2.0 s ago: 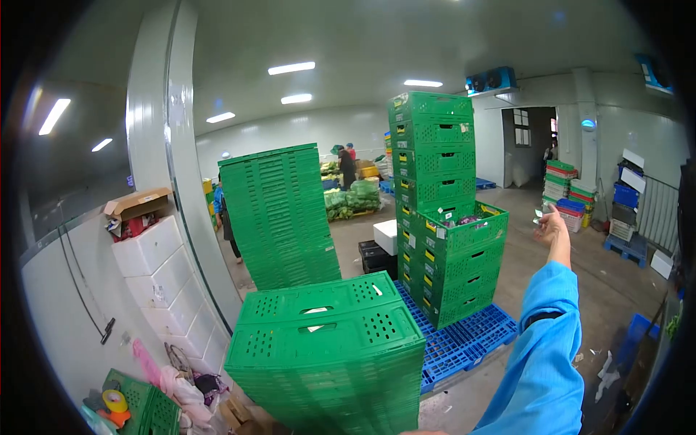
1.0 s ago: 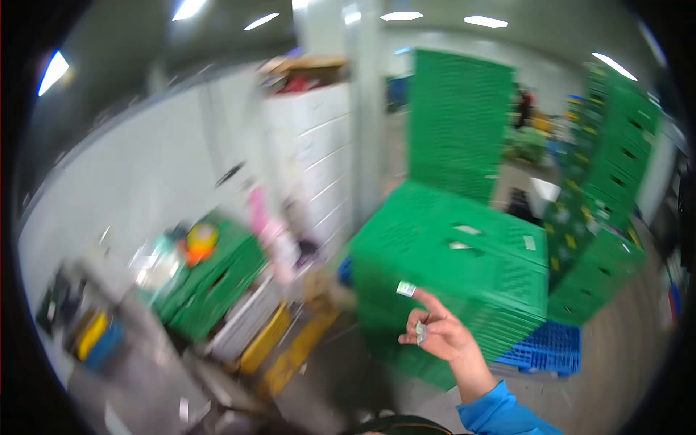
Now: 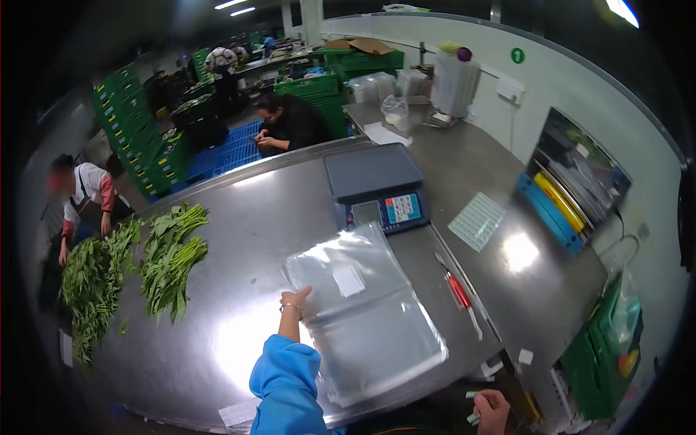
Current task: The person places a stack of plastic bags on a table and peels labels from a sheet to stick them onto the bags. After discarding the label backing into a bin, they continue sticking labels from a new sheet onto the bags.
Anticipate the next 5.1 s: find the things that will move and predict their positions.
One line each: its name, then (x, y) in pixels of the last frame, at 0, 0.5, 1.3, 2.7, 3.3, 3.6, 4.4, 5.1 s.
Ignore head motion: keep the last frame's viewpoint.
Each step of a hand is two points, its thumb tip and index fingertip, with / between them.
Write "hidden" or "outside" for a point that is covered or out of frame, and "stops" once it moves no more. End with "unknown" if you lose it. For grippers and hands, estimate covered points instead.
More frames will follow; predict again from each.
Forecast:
stack of clear plastic bags: (364, 310) (360, 307) (374, 351) (378, 346) (373, 338) stops
strip sheet of green labels: (239, 412) (239, 412) (239, 412) (239, 412) (239, 412) (259, 407) (288, 402) (298, 399)
small green sticker labels: (472, 407) (471, 306) (417, 330) (376, 338) hidden hidden hidden hidden
left hand: (308, 289)/(290, 297) (303, 283)/(289, 281) (336, 403)/(352, 388) (357, 387)/(355, 375) (223, 414)/(199, 411) (244, 417)/(222, 409) (324, 402)/(290, 385) (353, 418)/(335, 413)
right hand: (480, 397)/(478, 396) (472, 298)/(472, 297) (415, 319)/(415, 317) (372, 337)/(369, 329) (392, 376)/(392, 371) (352, 398)/(351, 393) (351, 401)/(350, 397) (365, 396)/(356, 390)

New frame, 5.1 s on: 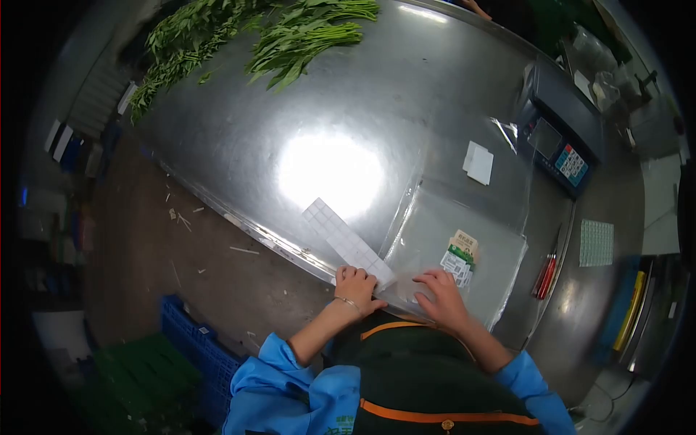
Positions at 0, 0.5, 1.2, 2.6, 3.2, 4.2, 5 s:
strip sheet of green labels: (348, 243) (396, 259) (443, 297) (420, 290) (314, 198) stops
left hand: (381, 305)/(370, 285) (370, 250)/(377, 246) (418, 271)/(410, 214) (420, 284)/(435, 287) (427, 272)/(427, 263) (430, 258)/(424, 258) (420, 271)/(428, 262)
right hand: (420, 297)/(418, 284) (416, 281)/(422, 239) (470, 299)/(461, 283) (449, 311)/(445, 305) (493, 252)/(501, 246) (500, 233)/(507, 221) (511, 252)/(519, 238)

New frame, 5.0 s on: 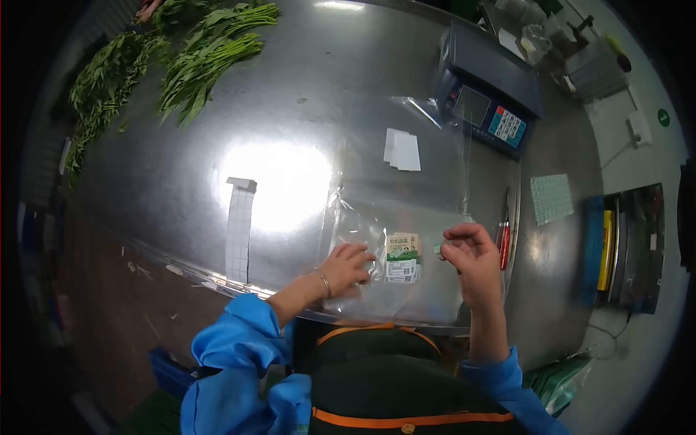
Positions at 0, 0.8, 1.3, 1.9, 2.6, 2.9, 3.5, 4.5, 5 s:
stack of clear plastic bags: (398, 248) (383, 257) (392, 292) stops
strip sheet of green labels: (239, 231) (239, 231) (244, 221) (336, 286) (306, 297) (308, 305) (314, 306) hidden hidden
left hand: (362, 278)/(366, 268) (372, 214)/(371, 228) (236, 205)/(235, 195) (275, 294)/(251, 253) (283, 335)/(257, 285) (274, 340)/(259, 297) (244, 348)/(209, 327) unknown
right hand: (445, 248)/(452, 231) (493, 214)/(496, 207) (363, 264)/(365, 253) (339, 280)/(348, 228) (313, 333)/(304, 287) (312, 326)/(307, 297) (330, 315)/(309, 287) unknown

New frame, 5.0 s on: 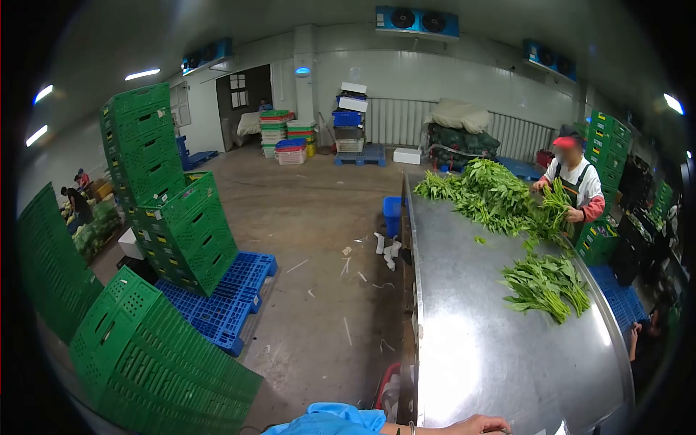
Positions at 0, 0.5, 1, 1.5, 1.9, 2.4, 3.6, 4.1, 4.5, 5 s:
strip sheet of green labels: hidden hidden (494, 429) (482, 433) (462, 407) (464, 401) (464, 401) (458, 400) (462, 397) (500, 422)

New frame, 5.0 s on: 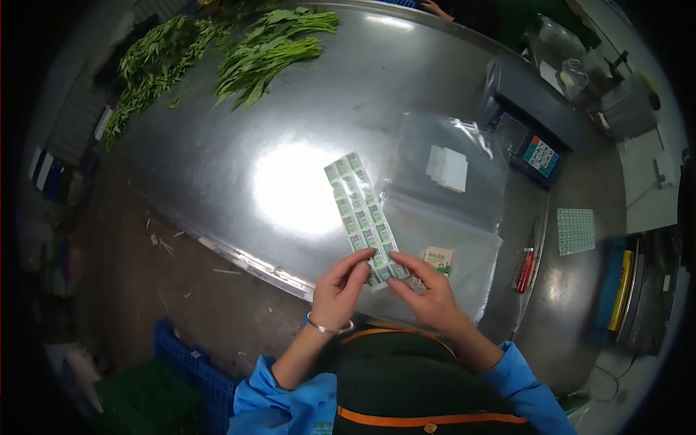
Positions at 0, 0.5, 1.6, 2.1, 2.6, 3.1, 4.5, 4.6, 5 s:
stack of clear plastic bags: (440, 250) (440, 250) (437, 256) (437, 256) (444, 252) (483, 237) stops
strip sheet of green labels: (364, 222) (402, 297) (306, 238) (306, 238) (306, 238) (308, 241) (420, 261) (434, 286) (421, 256)
left hand: (369, 277)/(361, 243) (389, 289)/(388, 285) (400, 266)/(397, 268) (395, 289)/(395, 281) (389, 293)/(392, 281) (304, 226)/(288, 196) (411, 269)/(401, 222) (414, 285)/(423, 229) (406, 273)/(406, 264)
right hand: (394, 284)/(394, 255) (424, 299)/(426, 288) (482, 255)/(484, 245) (460, 252)/(467, 247) (446, 257)/(454, 253) (466, 272)/(465, 266) (442, 273)/(446, 246) (439, 286)/(430, 271) (465, 275)/(470, 254)

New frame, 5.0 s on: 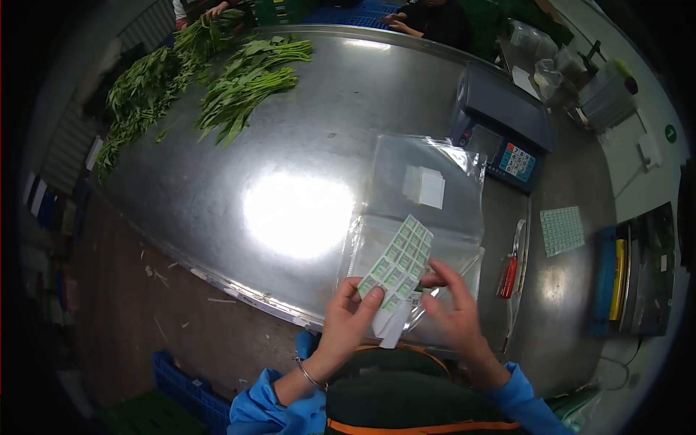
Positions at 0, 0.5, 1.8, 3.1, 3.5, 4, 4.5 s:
stack of clear plastic bags: (435, 252) (435, 252) (415, 272) stops
strip sheet of green labels: (396, 274) (403, 274) (298, 239) stops
left hand: (377, 291)/(377, 283) (392, 312)/(390, 283) (377, 311)/(380, 297) (378, 315)/(378, 307) (389, 301)/(386, 293) (379, 299)/(384, 283) (331, 204)/(321, 188)
right hand: (435, 289)/(437, 269) (416, 308)/(417, 286) (423, 278)/(436, 264) (422, 276)/(428, 267) (472, 228)/(471, 215) (452, 303)/(451, 296) (442, 309)/(441, 302)

